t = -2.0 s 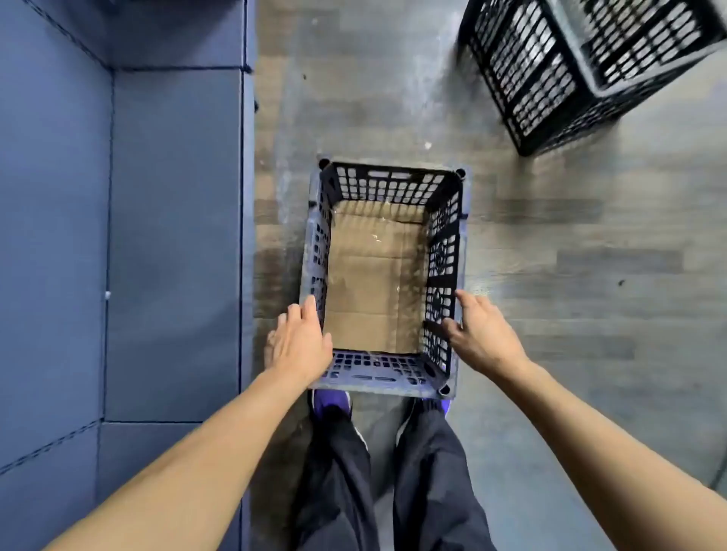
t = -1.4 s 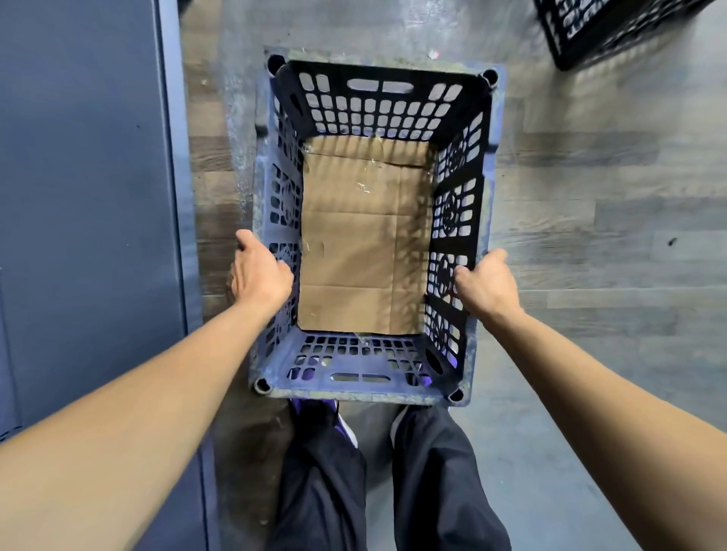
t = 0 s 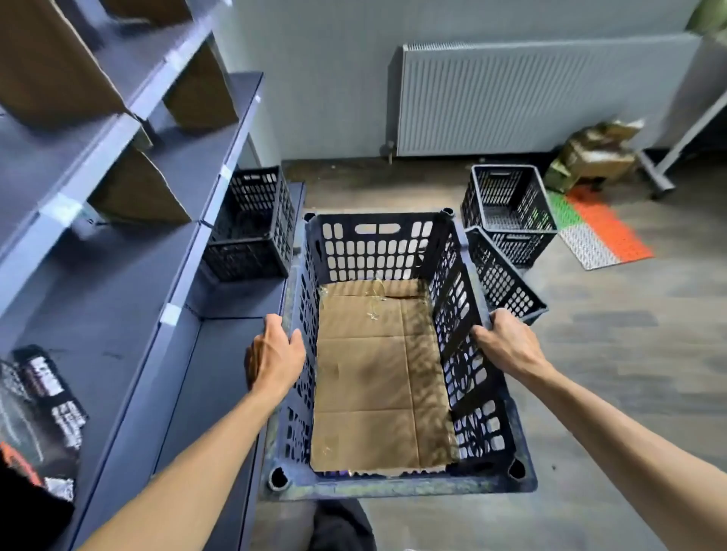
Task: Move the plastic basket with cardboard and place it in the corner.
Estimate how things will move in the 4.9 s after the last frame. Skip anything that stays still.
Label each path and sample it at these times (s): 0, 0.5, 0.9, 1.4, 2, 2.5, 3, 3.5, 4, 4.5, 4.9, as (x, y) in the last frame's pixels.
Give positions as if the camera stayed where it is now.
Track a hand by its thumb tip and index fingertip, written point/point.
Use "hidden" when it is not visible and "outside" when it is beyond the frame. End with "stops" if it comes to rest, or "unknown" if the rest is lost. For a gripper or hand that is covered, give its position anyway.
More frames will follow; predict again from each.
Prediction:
dark blue plastic basket lined with cardboard: (386, 358) (352, 273) (363, 216) (378, 151) (341, 109) (336, 91) (351, 72) (353, 62) (339, 59) (349, 70) (353, 99)
left hand: (294, 328)/(281, 334) (272, 230)/(262, 232) (292, 177)/(282, 178) (311, 122)/(302, 127) (288, 78)/(282, 83) (285, 64)/(281, 69) (302, 65)/(300, 68) (309, 63)/(308, 65) (301, 65)/(301, 73) (325, 82)/(326, 79) (338, 115)/(336, 110)
right hand: (479, 328)/(490, 334) (440, 244)/(449, 252) (441, 184)/(448, 187) (443, 115)/(448, 123) (399, 81)/(404, 89) (384, 64)/(388, 72) (388, 45)/(392, 50) (384, 39)/(387, 41) (364, 38)/(368, 38) (364, 54)/(365, 60) (367, 84)/(367, 88)

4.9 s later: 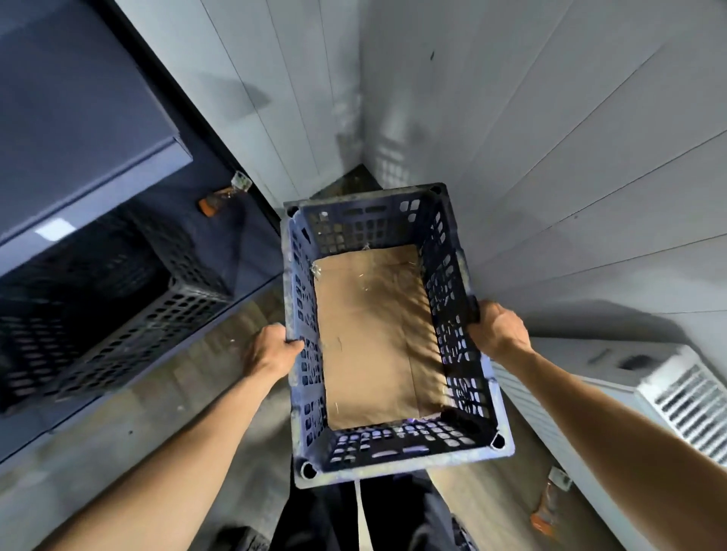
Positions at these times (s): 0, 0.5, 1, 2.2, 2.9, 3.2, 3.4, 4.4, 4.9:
dark blue plastic basket lined with cardboard: (383, 335) (376, 320) (380, 298) (402, 291) (403, 283) (402, 280) (408, 276) stops
left hand: (301, 344)/(286, 352) (315, 331)/(307, 338) (341, 321)/(334, 331) (358, 331)/(366, 318) (365, 338)/(369, 328) (367, 338)/(368, 327) (375, 334)/(374, 326) (379, 366)/(389, 355) (353, 449)/(369, 440)
right hand: (473, 322)/(474, 318) (436, 312)/(440, 306) (423, 287)/(431, 276) (383, 371)/(389, 364) (382, 358)/(385, 352) (384, 366)/(386, 350) (395, 360)/(395, 347) (397, 404)/(408, 390) (357, 495)/(372, 483)

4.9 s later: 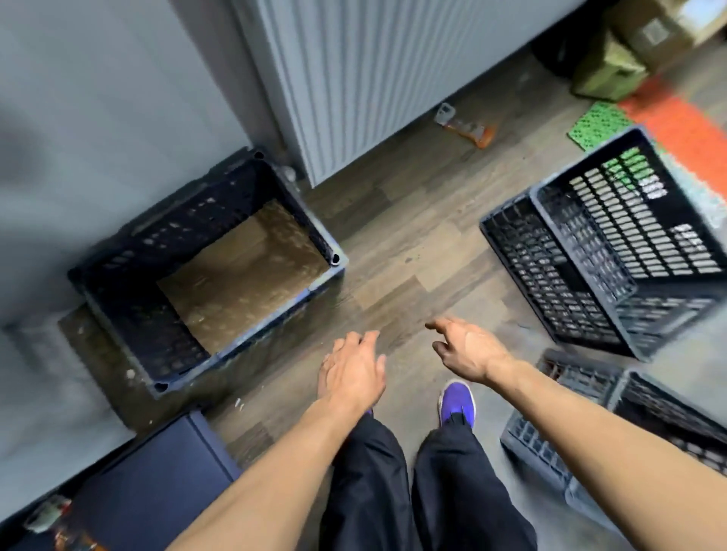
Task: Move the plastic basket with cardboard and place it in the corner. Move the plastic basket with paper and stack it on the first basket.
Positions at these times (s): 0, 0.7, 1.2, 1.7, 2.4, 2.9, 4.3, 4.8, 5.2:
black plastic basket with white paper sheet: (613, 437) (613, 437) (613, 437) (613, 437) (623, 443) (628, 449) (453, 335) (328, 271) (258, 264)
left hand: (383, 351)/(376, 328) (614, 460)/(601, 424) outside/(653, 523) (607, 522)/(604, 494) (586, 453)/(585, 416) (599, 458)/(602, 441) (288, 422)/(276, 423) (110, 411)/(108, 417) (8, 420)/(16, 420)
right hand: (438, 341)/(429, 321) (623, 447)/(610, 417) outside/(672, 540) outside/(658, 535) (635, 542)/(620, 517) outside/(638, 523) (455, 513)/(434, 488) (327, 430)/(308, 419) (258, 393)/(258, 398)

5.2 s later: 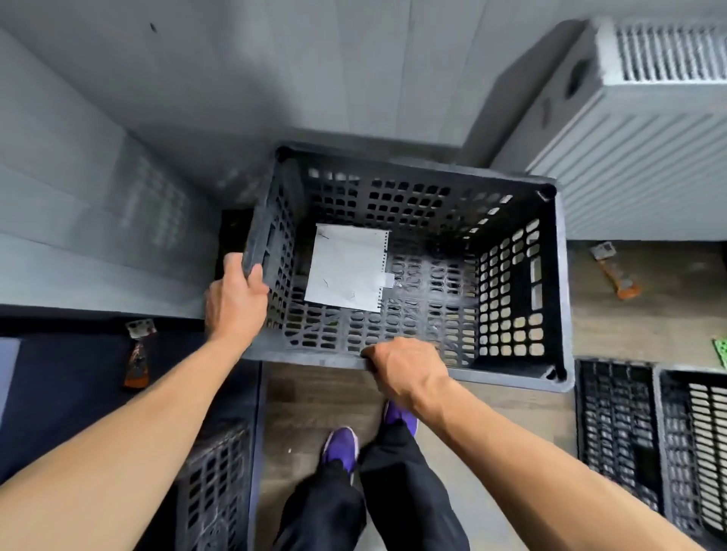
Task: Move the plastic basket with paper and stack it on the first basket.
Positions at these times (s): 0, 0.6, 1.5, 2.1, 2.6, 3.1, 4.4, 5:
black plastic basket with white paper sheet: (409, 270) (378, 249) (371, 250) (373, 250) (375, 251) (356, 221) (360, 205) (358, 203)
left hand: (258, 266)/(250, 267) (235, 248)/(229, 247) (232, 250)/(224, 246) (232, 255)/(230, 252) (231, 251)/(230, 246) (209, 221)/(209, 216) (318, 269)/(317, 268) (301, 287)/(310, 283)
right hand: (383, 361)/(376, 364) (367, 344)/(347, 323) (500, 290)/(495, 270) (501, 286)/(499, 258) (503, 271)/(513, 243) (480, 236)/(485, 206) (420, 270)/(425, 266) (418, 302)/(410, 285)

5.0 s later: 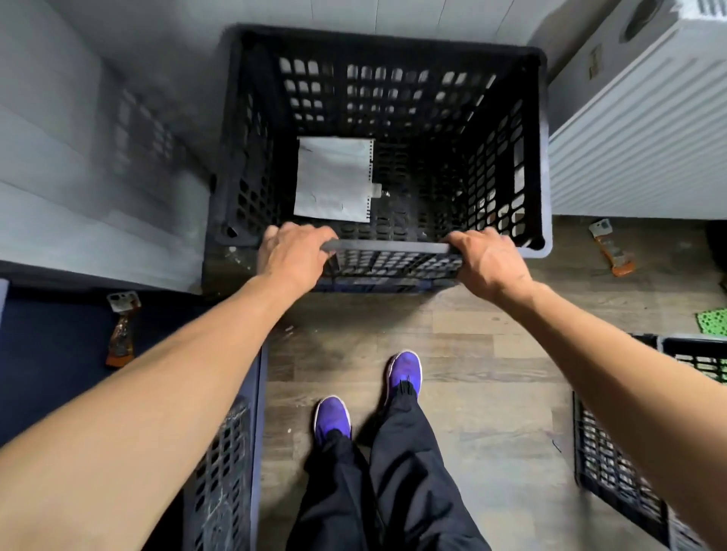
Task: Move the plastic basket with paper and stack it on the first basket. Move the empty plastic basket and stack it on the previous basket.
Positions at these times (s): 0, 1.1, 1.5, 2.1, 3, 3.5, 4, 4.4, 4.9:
black plastic basket with white paper sheet: (381, 159) (392, 167) (388, 169) (390, 178) (299, 168) stops
left hand: (327, 244)/(335, 241) (324, 259)/(331, 259) (354, 267)/(333, 254) (354, 259)/(335, 257) (368, 279)/(362, 253) (641, 450)/(641, 419) outside (680, 448)/(694, 438) (644, 405)/(655, 399)
right hand: (455, 261)/(444, 244) (467, 262)/(465, 260) (450, 264)/(459, 256) (437, 266)/(462, 268) (482, 297)/(489, 256) (683, 459)/(670, 434) outside (712, 506)/(714, 499) (653, 454)/(656, 452)

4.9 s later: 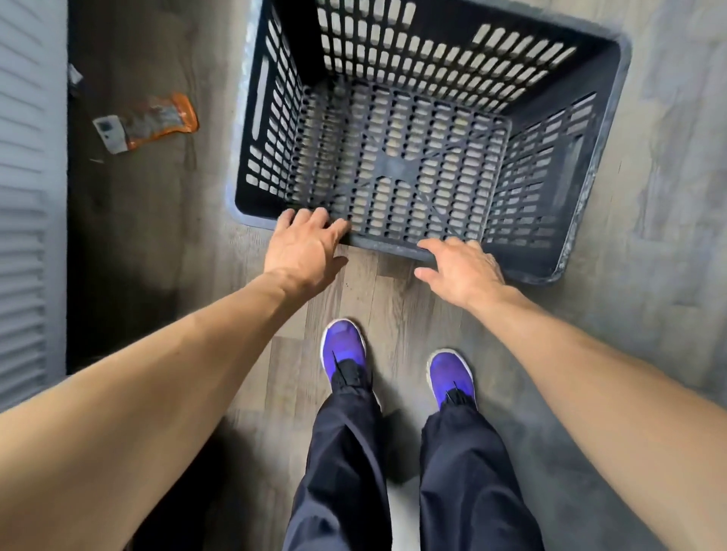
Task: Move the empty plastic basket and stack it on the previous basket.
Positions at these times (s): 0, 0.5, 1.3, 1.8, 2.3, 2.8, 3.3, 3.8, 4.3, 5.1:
empty black plastic basket with gray rim: (415, 136) (419, 128) (445, 266) (391, 318) outside hidden hidden hidden hidden hidden
left hand: (346, 256)/(343, 223) (362, 227)/(354, 223) (456, 317)/(405, 294) outside unknown
right hand: (417, 266)/(423, 239) (435, 250)/(448, 254) (559, 334)/(601, 307) outside unknown

